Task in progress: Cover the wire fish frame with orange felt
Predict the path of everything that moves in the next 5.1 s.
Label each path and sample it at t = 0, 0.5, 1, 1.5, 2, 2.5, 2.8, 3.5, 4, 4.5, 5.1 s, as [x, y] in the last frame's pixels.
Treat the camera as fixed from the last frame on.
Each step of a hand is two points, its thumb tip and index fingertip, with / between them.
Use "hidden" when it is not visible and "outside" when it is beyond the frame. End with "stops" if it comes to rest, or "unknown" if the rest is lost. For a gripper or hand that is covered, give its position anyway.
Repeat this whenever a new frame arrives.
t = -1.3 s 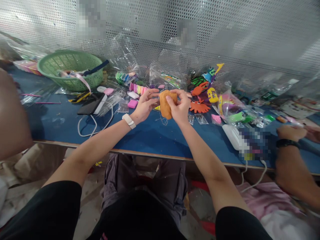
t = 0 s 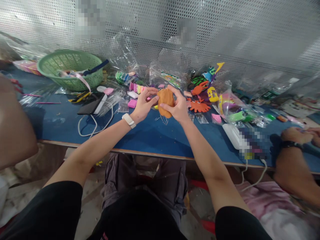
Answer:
wire fish frame with orange felt: [166, 104] [164, 105] [163, 106] [163, 107] [165, 107] [164, 108] [163, 108] [163, 110] [164, 110] [162, 112] [161, 118]
left hand: [161, 97]/[157, 92] [160, 94]/[156, 94] [159, 93]/[155, 94] [156, 97]/[155, 93] [162, 100]/[159, 94] [160, 95]/[157, 95] [160, 94]/[156, 96] [163, 98]/[158, 98] [165, 99]/[158, 101] [163, 98]/[158, 100] [166, 102]/[161, 103]
right hand: [159, 106]/[165, 86] [156, 111]/[160, 89] [156, 110]/[161, 90] [162, 100]/[166, 91] [163, 101]/[165, 95] [162, 101]/[166, 93] [161, 102]/[166, 92] [163, 98]/[166, 94] [164, 98]/[167, 94] [170, 99]/[169, 96] [168, 107]/[165, 105]

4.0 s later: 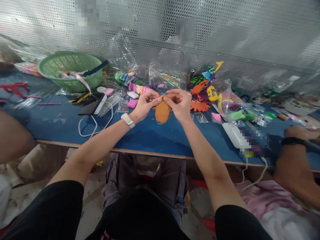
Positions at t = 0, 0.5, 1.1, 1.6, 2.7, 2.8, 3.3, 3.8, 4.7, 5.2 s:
wire fish frame with orange felt: [163, 110] [162, 111] [160, 117] [161, 120] [160, 116] stops
left hand: [164, 98]/[158, 100] [162, 97]/[157, 100] [165, 101]/[160, 103] [167, 104]/[160, 107] [166, 98]/[161, 104] [166, 98]/[161, 104] [167, 99]/[161, 106] [167, 97]/[162, 106] [167, 98]/[161, 107] [166, 99]/[161, 107]
right hand: [163, 98]/[166, 93] [169, 98]/[168, 96] [167, 106]/[165, 104] [165, 108]/[163, 104] [169, 100]/[172, 98] [169, 101]/[171, 99] [170, 106]/[165, 100] [166, 111]/[169, 106] [167, 109]/[163, 104] [164, 107]/[164, 102]

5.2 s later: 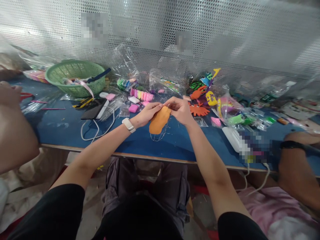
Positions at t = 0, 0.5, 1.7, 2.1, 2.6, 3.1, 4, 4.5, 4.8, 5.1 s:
left hand: [165, 104]/[161, 112] [165, 105]/[161, 112] [168, 103]/[161, 111] [168, 104]/[161, 111] [167, 106]/[161, 112] [168, 105]/[159, 113] [165, 109]/[165, 113] [165, 111]/[165, 113] [166, 109]/[163, 113] [166, 109]/[163, 113]
right hand: [164, 111]/[163, 107] [164, 110]/[164, 107] [165, 106]/[164, 106] [162, 105]/[164, 106] [166, 107]/[167, 105] [165, 109]/[167, 106] [168, 108]/[171, 105] [167, 113]/[170, 102] [167, 113]/[170, 103] [172, 113]/[170, 99]

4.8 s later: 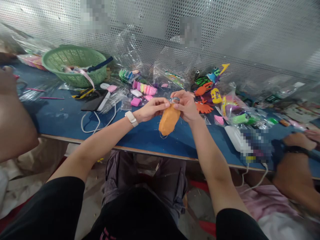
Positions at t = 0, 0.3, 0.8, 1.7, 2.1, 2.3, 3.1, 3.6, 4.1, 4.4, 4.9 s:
wire fish frame with orange felt: [169, 120] [168, 118] [168, 118] [167, 118] [165, 116] [164, 115] [166, 115] [170, 114] [173, 115] stops
left hand: [172, 104]/[168, 108] [173, 103]/[168, 108] [173, 103]/[167, 109] [174, 98]/[164, 108] [174, 96]/[163, 106] [172, 94]/[163, 105] [170, 95]/[161, 104] [172, 99]/[165, 106] [172, 106]/[167, 106] [173, 105]/[167, 106] [176, 109]/[169, 109]
right hand: [172, 108]/[176, 98] [178, 109]/[176, 94] [173, 107]/[178, 97] [171, 104]/[174, 99] [173, 105]/[175, 109] [171, 106]/[174, 106] [166, 105]/[169, 107] [169, 103]/[171, 108] [171, 103]/[173, 107] stops

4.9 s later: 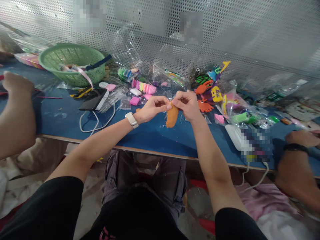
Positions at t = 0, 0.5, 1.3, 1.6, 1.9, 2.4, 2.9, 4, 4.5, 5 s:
wire fish frame with orange felt: [171, 115] [172, 115] [163, 98] [155, 91] [158, 88] [163, 87] [164, 86] [161, 87] [163, 83] [162, 82]
left hand: [175, 108]/[168, 108] [176, 104]/[166, 110] [154, 75]/[153, 90] [139, 67]/[146, 80] [147, 73]/[147, 79] [156, 82]/[152, 86] [158, 83]/[152, 86] [156, 87]/[149, 87] [160, 88]/[157, 94] [161, 89]/[157, 95]
right hand: [170, 100]/[174, 106] [168, 102]/[174, 104] [172, 93]/[167, 98] [159, 109]/[162, 95] [162, 104]/[166, 93] [168, 99]/[173, 87] [178, 90]/[174, 89] [173, 94]/[174, 89] [172, 94]/[178, 86] [168, 97]/[176, 85]

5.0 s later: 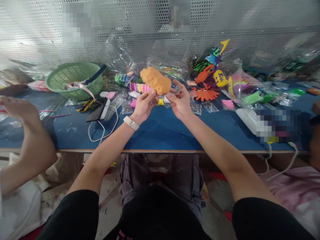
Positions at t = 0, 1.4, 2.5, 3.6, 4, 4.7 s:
left hand: [157, 88]/[155, 94] [161, 94]/[158, 94] [153, 86]/[153, 92] [162, 92]/[155, 95] [158, 89]/[153, 96] [159, 97]/[149, 85]
right hand: [166, 94]/[172, 80] [163, 95]/[169, 85] [165, 98]/[171, 82] [162, 96]/[170, 89] [166, 92]/[172, 84] [157, 101]/[157, 90]

